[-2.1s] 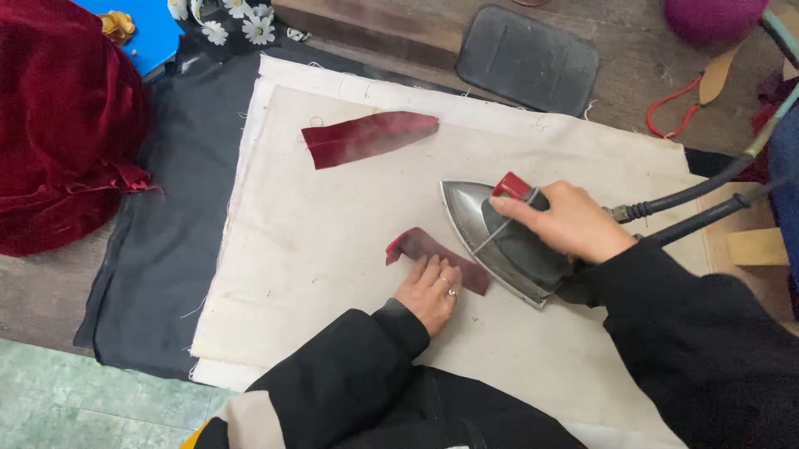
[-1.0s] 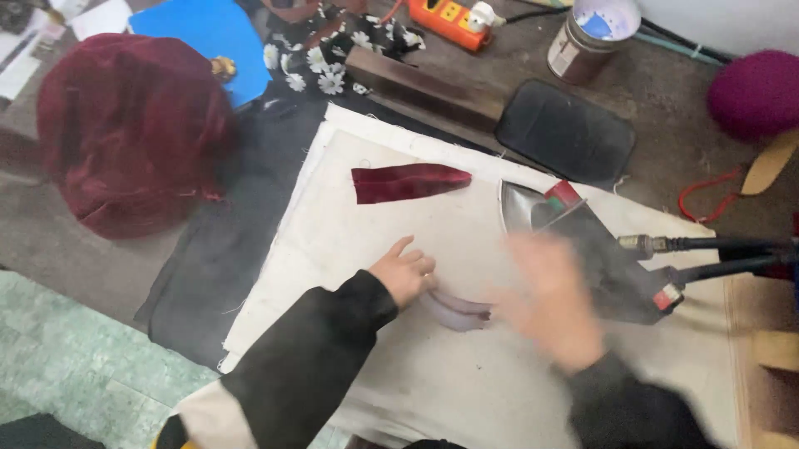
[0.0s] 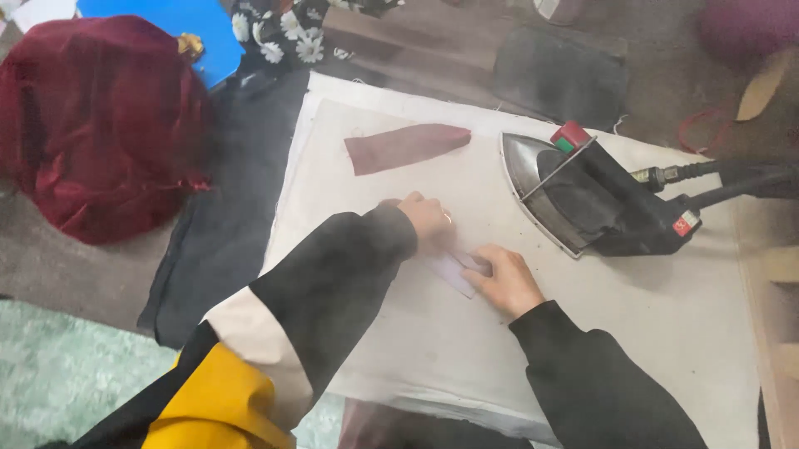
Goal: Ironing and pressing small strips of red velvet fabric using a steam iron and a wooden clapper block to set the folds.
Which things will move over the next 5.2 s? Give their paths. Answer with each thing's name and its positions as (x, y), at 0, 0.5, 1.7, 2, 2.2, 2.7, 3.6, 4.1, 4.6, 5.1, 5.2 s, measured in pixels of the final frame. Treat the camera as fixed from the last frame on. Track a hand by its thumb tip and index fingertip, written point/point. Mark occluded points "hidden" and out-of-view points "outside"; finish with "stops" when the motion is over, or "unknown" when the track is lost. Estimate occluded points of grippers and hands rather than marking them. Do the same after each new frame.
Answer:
steam iron: (587, 197) (587, 197) (587, 197) (575, 188) (568, 201) (532, 276) (498, 281) (494, 279) (488, 302) (496, 323) (498, 328)
red velvet strip: (456, 264) (459, 256) (438, 251) (437, 252) (438, 253) (438, 252) (425, 249) stops
wooden clapper block: (409, 52) (409, 52) (409, 52) (409, 52) (409, 52) (409, 52) (409, 52) (408, 55) (408, 149) (407, 188) (409, 188)
left hand: (431, 251)/(435, 245) (444, 241)/(454, 241) (461, 293)/(473, 259) (459, 297)/(470, 266) (457, 298)/(470, 267) (457, 298)/(465, 272) (391, 77)/(409, 57) (404, 77)/(417, 25) (406, 183)/(414, 136) (401, 204)/(427, 179) (402, 199)/(421, 182)
right hand: (465, 275)/(472, 257) (472, 266)/(479, 254) (587, 167)/(606, 145) (563, 140)/(574, 172) (546, 160)/(578, 189) (512, 236)/(540, 266) (472, 260)/(501, 277) (473, 265)/(499, 276) (465, 299)/(499, 313) (481, 322)/(510, 339) (475, 329)/(508, 346)

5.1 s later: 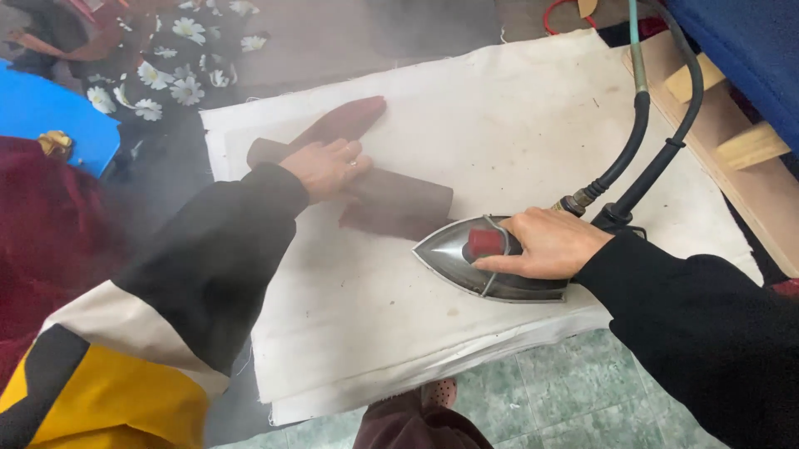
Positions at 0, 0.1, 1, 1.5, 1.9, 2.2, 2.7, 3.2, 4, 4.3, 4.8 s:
steam iron: (493, 258) (498, 261) (586, 156) (466, 54) (460, 52) (475, 42) stops
wooden clapper block: (351, 183) (353, 182) (350, 183) (353, 191) (355, 189) (353, 184) (344, 184) (345, 185) (356, 185) (359, 183) (372, 187)
blue padded sleeve board with wooden base: (749, 81) (749, 81) (749, 81) (749, 81) (749, 81) (749, 81) outside outside (693, 53) stops
left hand: (353, 201)/(364, 166) (351, 196)/(361, 172) (352, 194)/(362, 171) (362, 187)/(363, 172) (360, 193)/(372, 170) (356, 193)/(370, 176) (339, 186)/(364, 168) (339, 191)/(364, 168) (351, 189)/(373, 167) (356, 191)/(378, 170) (372, 189)/(391, 173)
right hand: (481, 260)/(513, 261) (479, 269)/(515, 269) (554, 130)/(603, 151) (433, 9)/(466, 21) (428, 11)/(465, 34) (616, 59)/(613, 45) outside outside (487, 236)/(470, 219) (486, 249)/(466, 234) (502, 224)/(490, 219)

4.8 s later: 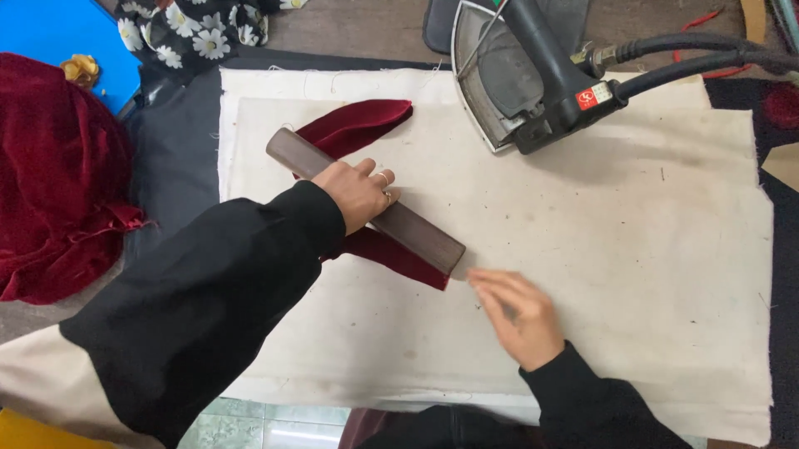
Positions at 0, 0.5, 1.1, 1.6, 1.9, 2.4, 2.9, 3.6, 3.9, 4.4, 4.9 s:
steam iron: (527, 75) (527, 75) (527, 75) (527, 75) (527, 75) (527, 75) (527, 75) (527, 75) (527, 75) (512, 72) (505, 181)
red velvet strip: (390, 254) (390, 254) (382, 251) (389, 257) (389, 255) (472, 258) (467, 256) (447, 251) (440, 248) (456, 262) (460, 257)
wooden clapper block: (366, 201) (366, 202) (292, 197) (273, 197) stops
left hand: (366, 203)/(393, 189) (368, 206)/(381, 198) (295, 212)/(309, 181) (372, 250)/(379, 235) (378, 246)/(381, 237) (477, 235)/(469, 236) (457, 236)/(450, 238) (443, 277)/(445, 254) (445, 280)/(454, 245) (448, 288)/(447, 253) (441, 285)/(447, 254)
right hand: (478, 296)/(470, 284) (480, 270)/(473, 275) (452, 290)/(444, 290) (444, 282)/(444, 285) (435, 285)/(431, 261) (484, 280)/(495, 249) (488, 275)/(479, 255) (465, 305)/(462, 274) (477, 281)/(468, 262) (491, 1)/(508, 33) (484, 111)/(509, 154)

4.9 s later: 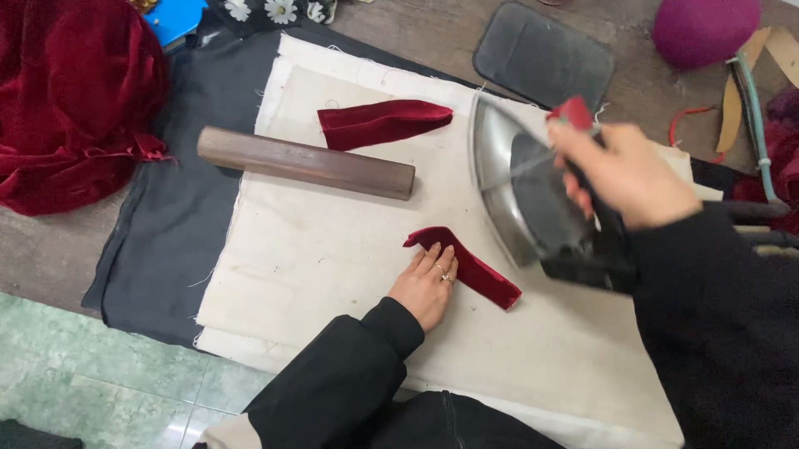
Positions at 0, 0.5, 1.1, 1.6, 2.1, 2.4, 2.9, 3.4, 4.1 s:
steam iron: (549, 193) (535, 297) (528, 297) (523, 294) (499, 280) (500, 284) (492, 301) (508, 322) (619, 376)
red velvet strip: (467, 263) (454, 253) (456, 258) (450, 252) (424, 237) stops
wooden clapper block: (307, 162) (307, 162) (307, 162) (307, 162) (307, 162) (309, 168) (387, 167) (400, 188) (404, 198)
left hand: (445, 285)/(455, 258) (445, 282)/(456, 258) (440, 275)/(452, 246) (435, 273)/(441, 241) (414, 272)/(419, 263) (338, 197)/(354, 152) (397, 201)/(439, 174) (404, 222)/(444, 196) (411, 234)/(450, 211)
right hand: (549, 128)/(560, 170) (525, 260)/(544, 292) (531, 262)/(549, 289) (516, 265)/(539, 290) (492, 246)/(515, 272) (487, 260)/(515, 282) (483, 292)/(511, 290) (494, 323)/(515, 316) (619, 358)/(622, 365)

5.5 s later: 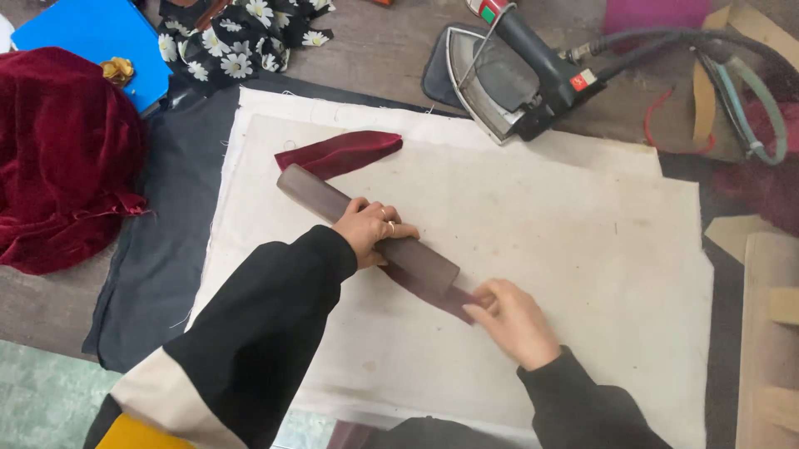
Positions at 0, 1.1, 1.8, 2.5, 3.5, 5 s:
red velvet strip: (431, 293) (415, 285) (408, 279) (411, 278) (402, 274) (404, 280)
wooden clapper block: (368, 228) (228, 212) stops
left hand: (381, 265)/(418, 233) (337, 252)/(356, 236) (396, 258)/(405, 247) (388, 251)/(406, 241) (404, 267)/(405, 259) (398, 288)/(406, 279)
right hand: (470, 310)/(476, 298) (465, 316)/(471, 322) (415, 313)/(414, 279) (418, 306)/(422, 273) (415, 311)/(417, 282) (506, 30)/(518, 46)

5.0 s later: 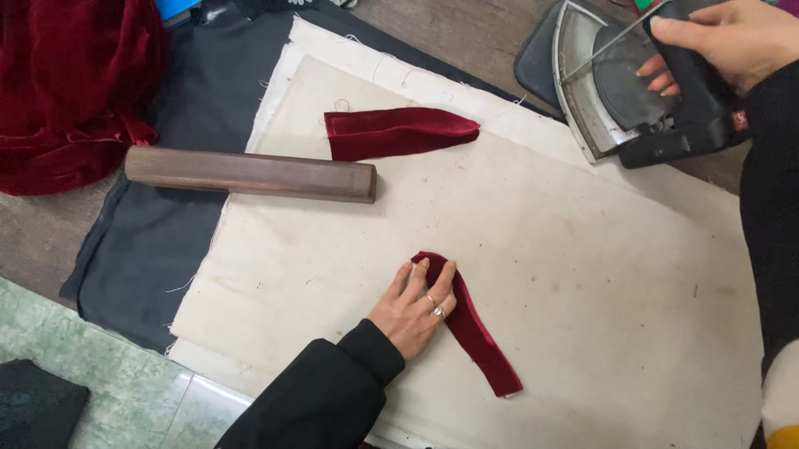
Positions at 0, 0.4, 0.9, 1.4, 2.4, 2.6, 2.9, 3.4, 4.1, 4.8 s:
steam iron: (643, 85) (638, 96) (542, 324) (512, 355) (473, 327) (476, 324) (495, 348) (590, 402) (712, 98) (709, 98)
red velvet strip: (469, 319) (468, 322) (469, 336) (453, 337) (489, 370) stops
wooden clapper block: (251, 173) (251, 173) (251, 173) (251, 173) (253, 177) (257, 180) (277, 189) (404, 220) (396, 234) (391, 227)
left hand: (436, 304)/(447, 295) (437, 298)/(452, 280) (436, 306)/(450, 285) (431, 308)/(445, 289) (294, 204)/(303, 153) (298, 204)/(307, 148) (306, 219)/(324, 166) (412, 249)/(463, 236) (401, 265)/(450, 248) (396, 258)/(443, 238)
right hand: (650, 24)/(653, 48) (639, 13)/(650, 63) (544, 262)/(584, 322) (506, 307)/(537, 345) (463, 290)/(504, 316) (463, 288)/(508, 312) (480, 324)/(521, 335) (566, 411)/(600, 400) (686, 37)/(725, 89) (662, 228)/(654, 217)

